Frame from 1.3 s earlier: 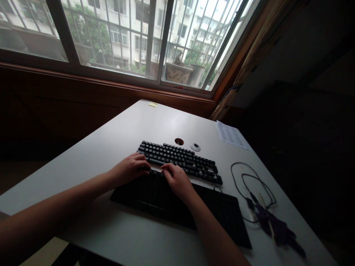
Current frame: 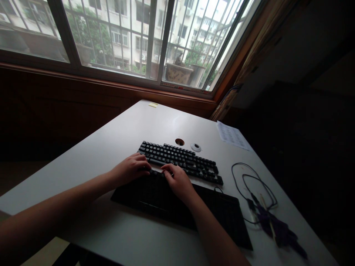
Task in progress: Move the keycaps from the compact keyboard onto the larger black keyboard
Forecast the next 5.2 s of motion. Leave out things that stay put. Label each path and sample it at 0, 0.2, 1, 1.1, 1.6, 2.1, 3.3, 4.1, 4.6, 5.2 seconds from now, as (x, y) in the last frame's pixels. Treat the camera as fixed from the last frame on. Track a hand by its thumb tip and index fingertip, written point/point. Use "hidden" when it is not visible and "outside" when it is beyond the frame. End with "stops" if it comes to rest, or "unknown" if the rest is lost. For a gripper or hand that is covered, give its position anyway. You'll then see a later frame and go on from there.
small black keycap: (165, 145) (165, 145) (165, 145) (165, 145) (165, 145) (165, 145) (161, 142) (159, 141) (160, 142) (166, 171)
left hand: (150, 172)/(150, 171) (150, 172)/(150, 170) (149, 172)/(150, 170) (149, 172)/(150, 170) (150, 171)/(150, 170) (157, 147)/(158, 147) (159, 141)/(160, 140) (160, 142)/(160, 141) (160, 143)/(160, 142) (164, 173)/(166, 169)
right hand: (166, 172)/(161, 170) (165, 173)/(161, 170) (164, 173)/(161, 170) (164, 173)/(161, 170) (169, 172)/(162, 171) (169, 172)/(162, 171) (167, 172)/(161, 171) (168, 171)/(162, 170) (171, 170)/(164, 168) (181, 166)/(173, 164)

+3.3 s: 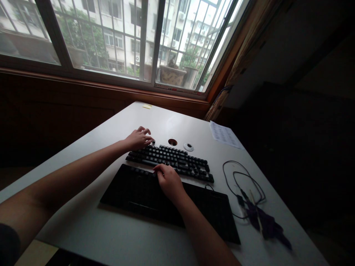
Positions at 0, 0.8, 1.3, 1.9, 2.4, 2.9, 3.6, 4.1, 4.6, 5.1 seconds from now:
small black keycap: (154, 143) (152, 142) (152, 143) (157, 171) (158, 174) (158, 175) (158, 175) (155, 176) stops
left hand: (151, 142)/(153, 141) (154, 142)/(154, 142) (152, 144)/(153, 143) (156, 173)/(157, 169) (158, 178)/(157, 176) (158, 178)/(157, 176) (158, 178)/(157, 176) (153, 178)/(154, 174) stops
right hand: (160, 172)/(153, 172) (160, 171)/(154, 170) (163, 170)/(156, 168) (172, 165)/(165, 164) (175, 175)/(170, 174) (175, 176)/(170, 174) (175, 176)/(169, 174) (173, 176)/(168, 175) (167, 184)/(157, 176) (168, 183)/(157, 177)

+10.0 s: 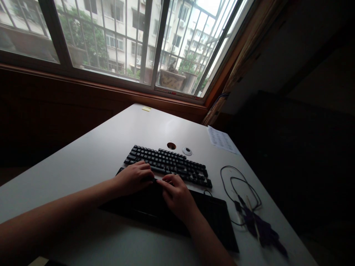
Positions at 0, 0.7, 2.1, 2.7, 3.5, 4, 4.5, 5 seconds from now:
left hand: (151, 182)/(152, 180) (152, 181)/(153, 180) (148, 181)/(151, 176) (143, 179)/(150, 177) stops
right hand: (166, 190)/(156, 181) (165, 190)/(157, 181) (159, 192)/(153, 178) (163, 188)/(157, 180) stops

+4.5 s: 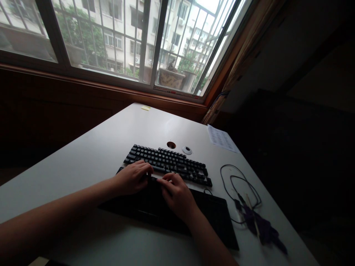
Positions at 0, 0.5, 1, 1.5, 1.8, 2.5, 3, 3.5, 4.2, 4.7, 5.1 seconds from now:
small black keycap: (160, 149) (160, 149) (160, 149) (160, 149) (159, 147) (159, 152) (163, 181) (163, 183) (163, 182) (159, 181) (159, 181)
left hand: (144, 179)/(151, 176) (144, 178)/(151, 176) (151, 150)/(152, 151) (160, 149)/(159, 147) (158, 147)/(158, 146) (156, 153)/(157, 150) (159, 182)/(162, 180) (159, 183)/(162, 181) (158, 182)/(162, 182) (152, 181)/(156, 178) (153, 181)/(154, 178)
right hand: (164, 188)/(157, 180) (166, 188)/(157, 180) (166, 187)/(159, 178) (166, 186)/(159, 177) (166, 187)/(159, 178) (172, 179)/(166, 171) (178, 174)/(176, 165) (178, 175)/(176, 165) (178, 175)/(175, 166) (174, 182)/(166, 179) (170, 186)/(162, 184)

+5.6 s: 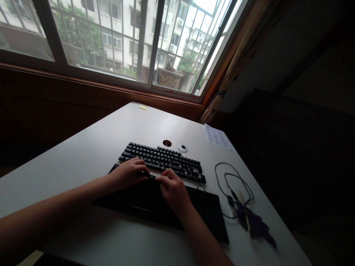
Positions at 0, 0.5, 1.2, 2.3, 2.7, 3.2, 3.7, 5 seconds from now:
small black keycap: (159, 148) (159, 148) (159, 148) (159, 148) (159, 148) (158, 145) (158, 143) (162, 180)
left hand: (148, 178)/(148, 175) (148, 178)/(148, 175) (147, 178)/(148, 176) (156, 144)/(157, 144) (159, 147)/(158, 145) (158, 146)/(158, 144) (158, 144)/(157, 143) (158, 181)/(161, 179)
right hand: (163, 183)/(155, 180) (166, 181)/(158, 181) (165, 182)/(158, 183) (162, 175)/(160, 177) (163, 175)/(160, 178) (164, 175)/(161, 177) (169, 171)/(165, 173) (181, 169)/(176, 170)

